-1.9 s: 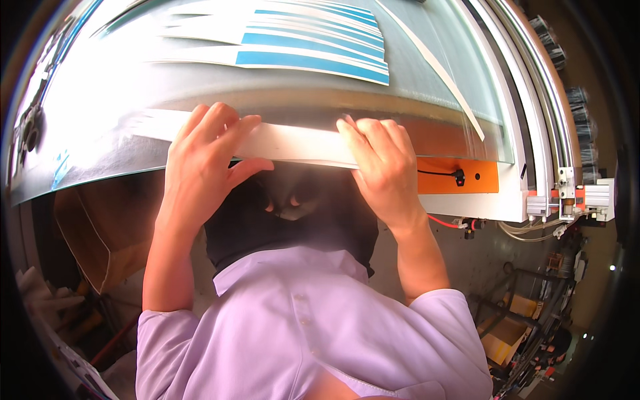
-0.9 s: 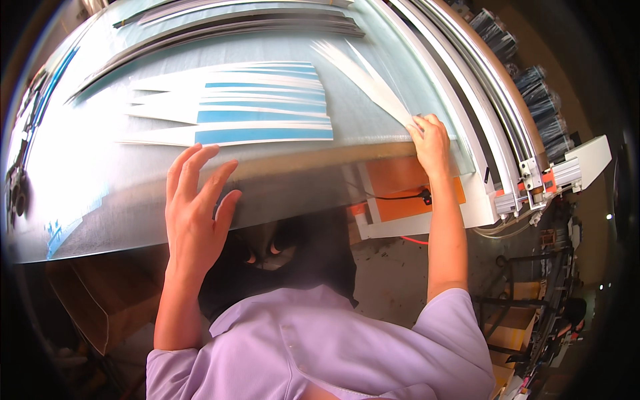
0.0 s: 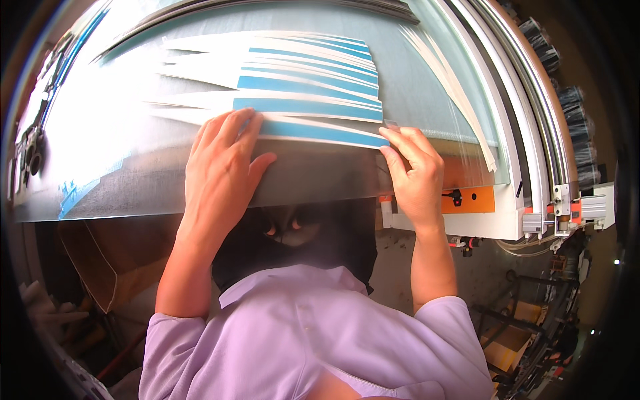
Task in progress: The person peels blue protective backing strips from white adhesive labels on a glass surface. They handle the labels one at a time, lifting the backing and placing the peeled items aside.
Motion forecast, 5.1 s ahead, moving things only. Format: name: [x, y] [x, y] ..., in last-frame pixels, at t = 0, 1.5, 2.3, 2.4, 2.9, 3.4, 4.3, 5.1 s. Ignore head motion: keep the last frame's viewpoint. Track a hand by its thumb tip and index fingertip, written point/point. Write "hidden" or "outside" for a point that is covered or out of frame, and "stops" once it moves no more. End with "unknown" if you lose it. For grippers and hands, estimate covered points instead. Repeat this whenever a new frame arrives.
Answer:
small dark blade: [391, 127] [438, 112] stops
bundle of blue-backed labels: [290, 126] [280, 150] [283, 127] [277, 126] [292, 165] [253, 85] [270, 110] [259, 140]
left hand: [258, 158]/[260, 113] [246, 167]/[245, 141] [253, 147]/[268, 102] [250, 148]/[260, 107] [250, 192]/[233, 151] [206, 122]/[190, 138] [202, 148]/[203, 129] [206, 145]/[207, 133]
right hand: [394, 143]/[390, 128] [362, 114]/[362, 104] [346, 153]/[348, 130] [331, 154]/[336, 114] [401, 158]/[387, 145] [402, 142]/[413, 129] [339, 113]/[337, 55] [325, 135]/[329, 125]

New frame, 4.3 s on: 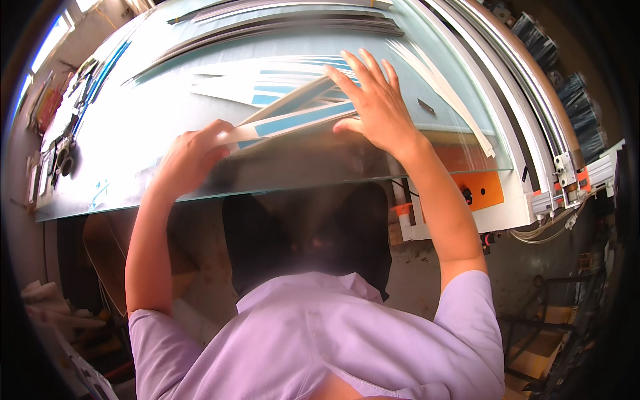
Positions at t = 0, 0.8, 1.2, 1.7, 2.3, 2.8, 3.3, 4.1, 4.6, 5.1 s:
bundle of blue-backed labels: [280, 118] [275, 139] [277, 149] [280, 166] [282, 146] [291, 133] [288, 105] [57, 201] [100, 225] [253, 127]
tapered white label: [240, 96] [240, 96] [240, 96] [289, 151] hidden hidden hidden hidden hidden hidden
left hand: [226, 150]/[226, 134] [229, 146]/[230, 136] [241, 154]/[248, 148] [254, 164]/[276, 131] [253, 150]/[260, 138] [258, 148]/[261, 141] [272, 139]/[264, 154] [68, 203]/[78, 202] [110, 233]/[129, 239] [229, 172]/[217, 182]
right hand: [339, 119]/[328, 69] [326, 134]/[327, 125] [358, 121]/[353, 101] [353, 174]/[355, 164] [364, 146]/[362, 133] [368, 132]/[371, 135] [374, 103]/[419, 54] [352, 127]/[355, 106] [324, 141]/[325, 120] [342, 137]/[379, 84]

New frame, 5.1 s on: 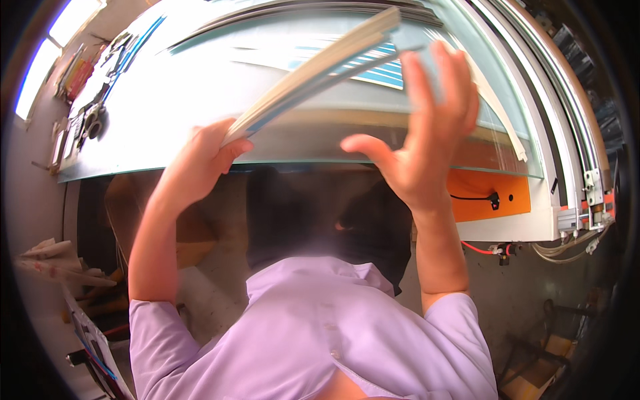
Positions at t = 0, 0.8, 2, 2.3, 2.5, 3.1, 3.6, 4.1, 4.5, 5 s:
small dark blade: [459, 97] [459, 97] [459, 97] [453, 101] [444, 123] [417, 135] [413, 133] [414, 136] [424, 138] [434, 140]
bundle of blue-backed labels: [280, 98] [306, 110] [316, 107] [316, 105] [314, 109] [308, 97] stops
tapered white label: hidden hidden [314, 122] [326, 122] [321, 132] [299, 143] [298, 142] [299, 140] [304, 137] [299, 141]
blue backing strip: hidden hidden [341, 119] [360, 119] [352, 128] [310, 145] [308, 143] [311, 142] [324, 140] [167, 138]
left hand: [251, 140]/[239, 149] [264, 119]/[278, 86] [286, 138]/[280, 81] [306, 174]/[317, 124] [297, 175]/[308, 129] [370, 178]/[387, 141] [370, 176]/[388, 140] [388, 141]/[396, 129] [404, 137]/[400, 134] [119, 138]/[117, 139]
right hand: [366, 110]/[405, 55] [378, 121]/[367, 97] [385, 104]/[400, 68] [454, 111]/[458, 99] [437, 154]/[442, 127] [419, 142]/[422, 136] [416, 140]/[417, 136] [419, 144]/[419, 135] [425, 144]/[424, 137] [443, 144]/[442, 141]

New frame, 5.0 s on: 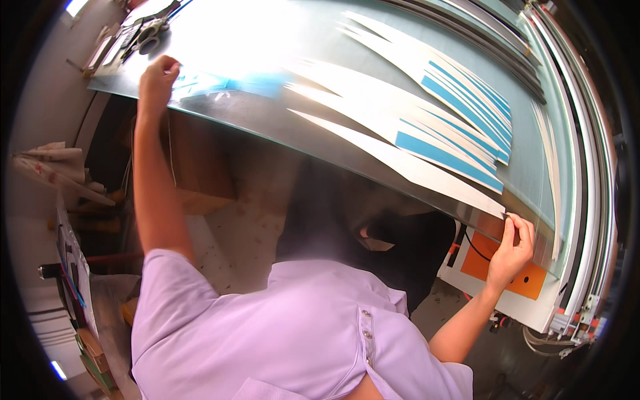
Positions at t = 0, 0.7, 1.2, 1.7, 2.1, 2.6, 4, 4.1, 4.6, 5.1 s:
small dark blade: [506, 214] [508, 197] [502, 195] [505, 198] [502, 198] [503, 200] [498, 199] [496, 196] [506, 200] [513, 202]
tapered white label: [410, 142] [411, 142] [404, 147] [406, 148] [406, 146] [411, 150] [408, 147] [405, 145] [418, 150] [444, 158]
blue backing strip: [450, 161] [435, 151] [423, 156] [423, 156] [426, 156] [439, 163] [287, 91] [243, 84] hidden hidden
left hand: [178, 64]/[175, 64] [471, 218]/[492, 187] [462, 221]/[478, 198] [467, 208]/[483, 193] [484, 186]/[485, 184] [387, 104]/[389, 101] [234, 65]/[233, 64] [201, 68]/[200, 67] [368, 140]/[388, 118] [432, 160]/[441, 149]
right hand: [511, 220]/[511, 217] [508, 204]/[510, 199] [495, 200]/[498, 197] [498, 202]/[502, 198] [497, 201]/[499, 195] [501, 202]/[503, 201] [497, 200]/[499, 200] [496, 199]/[499, 198] [510, 203]/[509, 200] [513, 202]/[510, 199]

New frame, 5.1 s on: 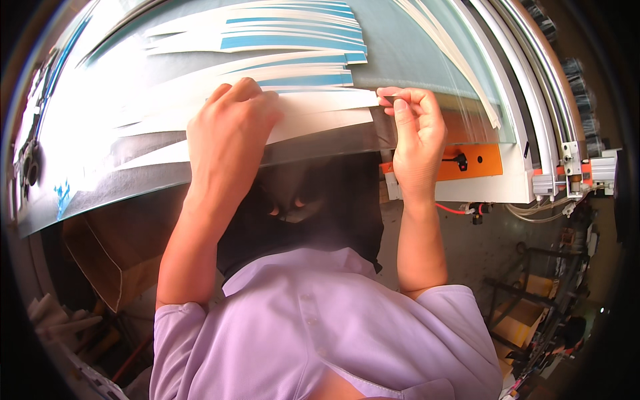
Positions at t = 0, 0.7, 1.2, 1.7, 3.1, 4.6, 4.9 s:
small dark blade: [390, 99] [374, 96] [377, 94] [380, 92] [379, 96] [366, 103] [376, 98]
fanned stack of blue-backed labels: [268, 28] [261, 14] outside stops
tapered white label: [285, 103] [255, 119] [255, 119] [307, 108] [228, 142] stops
tapered white label: hidden hidden hidden hidden [243, 127] [231, 131] [226, 132]
blue backing strip: hidden hidden hidden hidden [264, 118] [257, 118] [246, 120]
left hand: [271, 114]/[273, 97] [246, 34]/[245, 5] [256, 61]/[266, 39] [306, 121]/[304, 98] [349, 158]/[343, 113] [341, 147]/[343, 111] [331, 128]/[340, 109]
right hand: [398, 98]/[392, 96] [381, 99]/[378, 96] [383, 96]/[383, 95] [386, 93]/[384, 95] [383, 103]/[384, 96] [376, 104]/[377, 99] [374, 106]/[375, 99]

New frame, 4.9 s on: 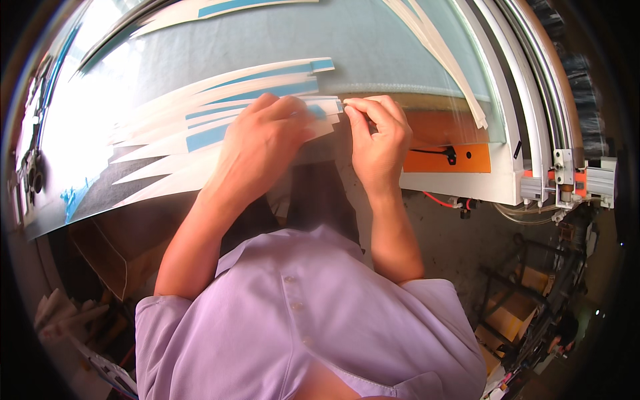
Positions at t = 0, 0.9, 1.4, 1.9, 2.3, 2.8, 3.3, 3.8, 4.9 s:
small dark blade: [344, 104] [349, 105] [371, 106] [332, 131] [360, 114] [405, 102] [403, 95] [402, 91] [341, 102]
tapered white label: [200, 179] [200, 179] [200, 179] [236, 170] [230, 143] [246, 144] [435, 25] [444, 55] [444, 55]
tapered white label: [202, 159] [202, 159] [202, 159] [236, 157] [232, 138] [247, 141] [435, 25] [444, 55] [444, 55]
tapered white label: [208, 138] [228, 127] [223, 128] [243, 140] [237, 131] [251, 135] [434, 25] [444, 55] [444, 55]
tapered white label: hidden hidden hidden [227, 128] [227, 128] [227, 128] [227, 128] [212, 144] [210, 145]
blue backing strip: [220, 134] [253, 116] [98, 166] hidden hidden hidden hidden hidden hidden
left hand: [300, 136]/[307, 118] [233, 86]/[231, 82] [55, 192]/[48, 183] [231, 182]/[227, 147] [206, 157]/[211, 148] [219, 149]/[232, 112] [287, 116]/[332, 64] [299, 147]/[305, 113] [303, 144]/[312, 117]
right hand: [342, 112]/[343, 106] [355, 109]/[356, 107] [375, 109]/[373, 107] [335, 133]/[333, 132] [368, 118]/[366, 115] [391, 115]/[389, 92] [444, 84]/[463, 68] [409, 102]/[410, 79] [346, 111]/[345, 106]

